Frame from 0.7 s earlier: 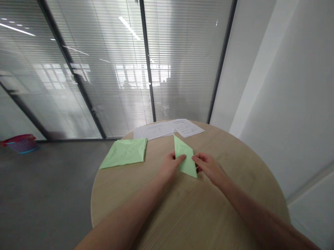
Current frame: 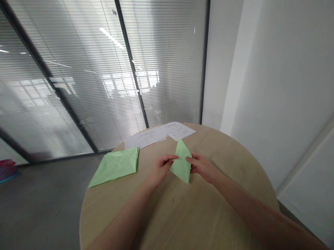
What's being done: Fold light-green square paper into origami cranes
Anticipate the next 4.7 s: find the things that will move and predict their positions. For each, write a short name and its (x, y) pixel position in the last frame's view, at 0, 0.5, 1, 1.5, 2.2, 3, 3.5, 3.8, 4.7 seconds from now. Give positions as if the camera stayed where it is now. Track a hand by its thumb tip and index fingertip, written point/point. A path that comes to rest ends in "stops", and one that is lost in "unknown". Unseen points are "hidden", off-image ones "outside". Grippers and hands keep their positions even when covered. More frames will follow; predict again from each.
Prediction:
folded light-green origami paper: (182, 161) (184, 163) (183, 164) (182, 164) (188, 156) (190, 155) (196, 150) (196, 150) (192, 149)
left hand: (175, 161)/(177, 160) (178, 170)/(181, 162) (180, 165)/(178, 168) (179, 161)/(177, 156) (185, 164)/(184, 169) (190, 173)/(187, 177) (185, 164)/(185, 166) (186, 171)/(186, 161) (179, 162)/(178, 160)
right hand: (184, 158)/(182, 159) (183, 162)/(181, 160) (182, 164)/(180, 162) (181, 164)/(178, 161) (185, 158)/(183, 159) (187, 156)/(187, 157) (194, 149)/(193, 149) (195, 147)/(195, 147) (191, 151)/(191, 153)

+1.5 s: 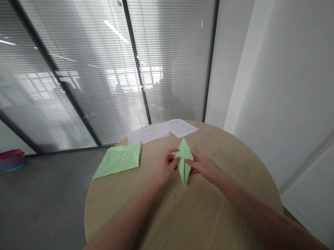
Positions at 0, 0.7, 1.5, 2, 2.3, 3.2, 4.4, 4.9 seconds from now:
folded light-green origami paper: (184, 160) (190, 153) (192, 152) (199, 147) (199, 147) (195, 146) stops
left hand: (181, 158)/(179, 152) (187, 160)/(186, 165) (192, 170)/(189, 173) (187, 161)/(187, 163) (188, 167)/(189, 158) (181, 159)/(180, 156) (179, 152)/(179, 164) (176, 156)/(177, 161)
right hand: (184, 160)/(180, 157) (187, 154)/(186, 156) (190, 152)/(189, 154) (197, 146)/(195, 146) (198, 144)/(198, 144) (194, 148)/(193, 150) (190, 150)/(187, 151) (191, 149)/(189, 152)

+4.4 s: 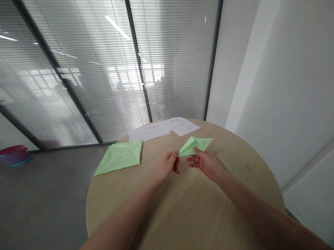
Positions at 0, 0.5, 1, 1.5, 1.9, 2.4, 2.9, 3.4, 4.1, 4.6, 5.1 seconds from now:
folded light-green origami paper: (195, 146) (195, 146) (189, 153) (188, 154) (191, 153) (207, 145) (215, 149) (217, 159) (214, 162) (205, 147) (201, 145)
left hand: (180, 150)/(180, 162) (177, 153)/(178, 159) (184, 152)/(183, 152) (185, 154)/(180, 164) (184, 154)/(184, 160) (178, 158)/(184, 156) (182, 161)/(183, 161) (186, 154)/(181, 156) (180, 150)/(177, 151) (177, 149)/(172, 148) (188, 155)/(188, 167)
right hand: (191, 148)/(189, 149) (192, 147)/(191, 150) (185, 158)/(184, 163) (184, 158)/(187, 165) (188, 154)/(191, 158) (208, 148)/(204, 151) (212, 153)/(212, 154) (217, 158)/(211, 158) (210, 159)/(205, 160) (200, 152)/(198, 151) (196, 149)/(196, 150)

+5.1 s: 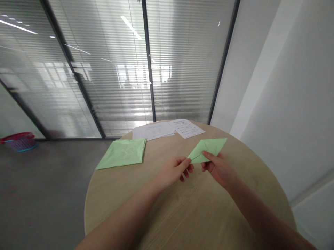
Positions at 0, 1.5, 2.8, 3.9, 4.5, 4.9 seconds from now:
folded light-green origami paper: (207, 149) (188, 158) (185, 157) (180, 159) (177, 153) (180, 154)
left hand: (193, 158)/(192, 171) (188, 157)/(185, 151) (185, 158)/(184, 157) (181, 156)/(183, 155) (176, 152)/(179, 150) (180, 156)/(167, 135)
right hand: (202, 153)/(201, 154) (190, 158)/(189, 165) (189, 160)/(186, 164) (186, 167)/(185, 174) (181, 172)/(181, 166) (186, 166)/(187, 165)

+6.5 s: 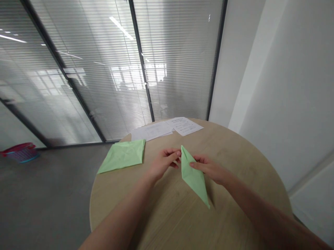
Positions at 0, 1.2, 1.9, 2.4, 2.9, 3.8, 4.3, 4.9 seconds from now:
folded light-green origami paper: (194, 175) (204, 183) (203, 182) (203, 181) (202, 181) (200, 178) (198, 170) (197, 175)
left hand: (183, 153)/(184, 156) (185, 167)/(183, 166) (186, 162)/(185, 167) (185, 164)/(184, 171) (184, 167)/(185, 169) (173, 150)/(174, 152) (188, 156)/(186, 161) (190, 158)/(185, 163)
right hand: (188, 164)/(185, 166) (189, 173)/(189, 176) (188, 173)/(190, 177) (186, 170)/(189, 177) (185, 168)/(190, 177) (187, 164)/(195, 173) (192, 153)/(192, 161) (188, 158)/(188, 165)

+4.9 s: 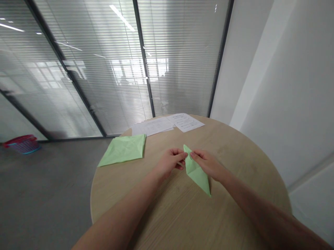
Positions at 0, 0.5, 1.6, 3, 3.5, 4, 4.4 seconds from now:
folded light-green origami paper: (197, 171) (193, 169) (195, 177) (194, 172) (188, 145) (188, 155) (188, 154)
left hand: (190, 154)/(185, 159) (187, 151)/(182, 156) (189, 151)/(189, 154) (188, 165)/(186, 169) (183, 148)/(179, 150) (189, 152)/(185, 158) (185, 148)/(186, 156)
right hand: (188, 154)/(188, 161) (188, 160)/(183, 153) (185, 158)/(182, 165) (188, 169)/(183, 152) (197, 144)/(205, 131) (189, 153)/(190, 158) (189, 152)/(189, 158)

